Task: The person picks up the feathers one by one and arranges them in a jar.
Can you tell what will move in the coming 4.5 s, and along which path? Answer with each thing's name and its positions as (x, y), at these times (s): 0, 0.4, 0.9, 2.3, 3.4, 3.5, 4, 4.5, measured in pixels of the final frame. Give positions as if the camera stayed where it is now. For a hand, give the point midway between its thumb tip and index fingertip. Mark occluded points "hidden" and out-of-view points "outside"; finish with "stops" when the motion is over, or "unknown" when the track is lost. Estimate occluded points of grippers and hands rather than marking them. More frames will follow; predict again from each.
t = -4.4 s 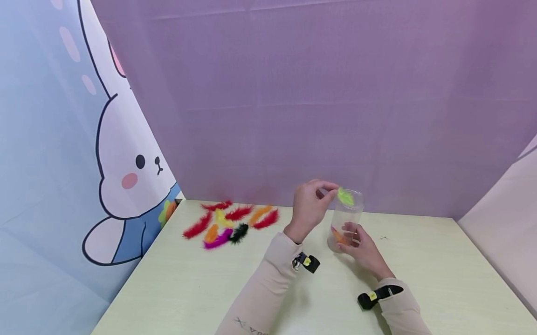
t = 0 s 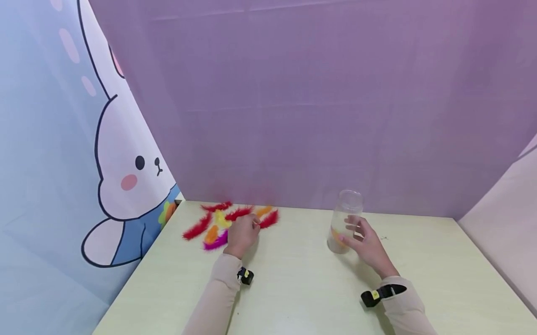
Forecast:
red feather: (269, 220) (269, 220) (269, 220) (272, 215) (288, 210) (289, 209) (293, 206) (298, 203)
left hand: (258, 225) (251, 226) (250, 227) (255, 222) (270, 214) (271, 213) (274, 210) (278, 207)

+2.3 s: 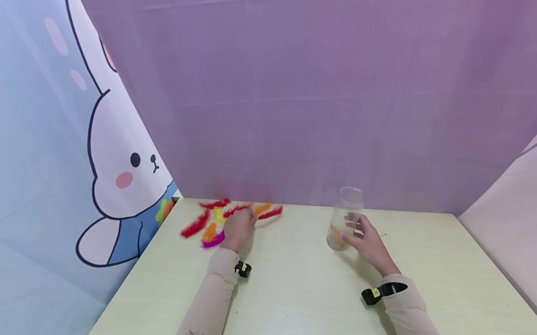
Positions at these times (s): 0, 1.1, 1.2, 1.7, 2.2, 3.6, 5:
red feather: (271, 213) (287, 208) (288, 207) (292, 204) (297, 201) (313, 195) (339, 197)
left hand: (253, 219) (269, 211) (270, 211) (273, 207) (277, 205) (289, 199) (314, 192)

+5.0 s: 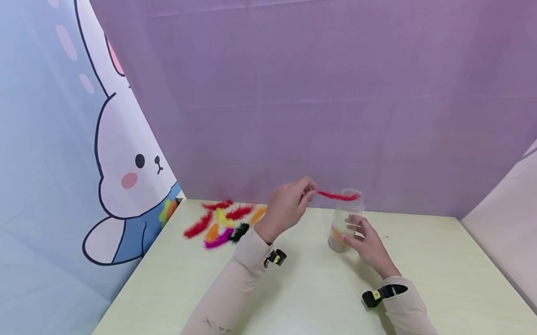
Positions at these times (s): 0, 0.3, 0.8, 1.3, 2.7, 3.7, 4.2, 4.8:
red feather: (339, 196) (342, 197) (346, 198) (348, 196) (344, 229) stops
left hand: (315, 192) (320, 192) (327, 191) (331, 190) (341, 193) (305, 214) (266, 219) (230, 233)

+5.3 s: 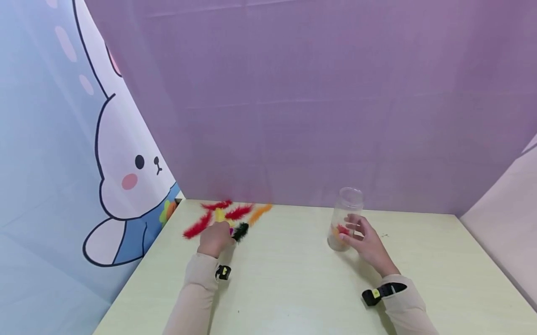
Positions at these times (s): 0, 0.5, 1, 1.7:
black feather: (240, 232) (241, 231) (243, 227) (247, 224)
left hand: (228, 243) (228, 242) (228, 232) (240, 216)

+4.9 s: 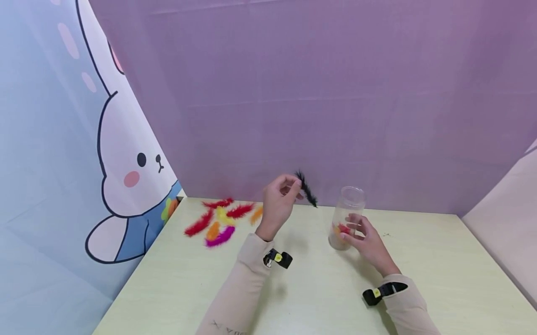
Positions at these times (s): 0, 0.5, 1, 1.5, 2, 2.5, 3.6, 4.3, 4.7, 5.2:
black feather: (307, 190) (318, 184) (329, 177) (334, 177) (340, 186) (344, 196) (338, 222) stops
left hand: (301, 183) (311, 177) (320, 171) (327, 172) (335, 183) (340, 192) (335, 199) (310, 215) (289, 216) (266, 213)

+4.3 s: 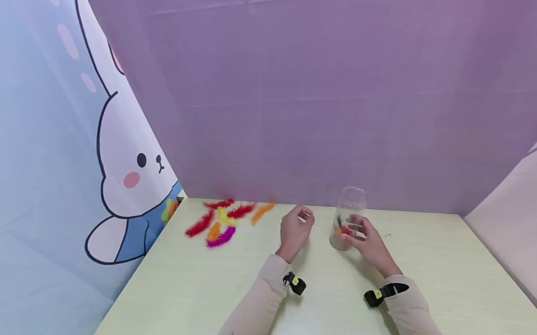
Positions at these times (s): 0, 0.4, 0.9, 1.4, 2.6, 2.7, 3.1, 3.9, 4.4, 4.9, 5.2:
orange feather: (263, 211) (263, 211) (263, 211) (263, 211) (264, 210) (263, 210) (266, 208) (278, 199) (284, 193) (293, 191) (298, 189)
left hand: (311, 215) (290, 216) (267, 213) (254, 217) (251, 228) (251, 229) (254, 220) (266, 207) (274, 202) (281, 199) (287, 198)

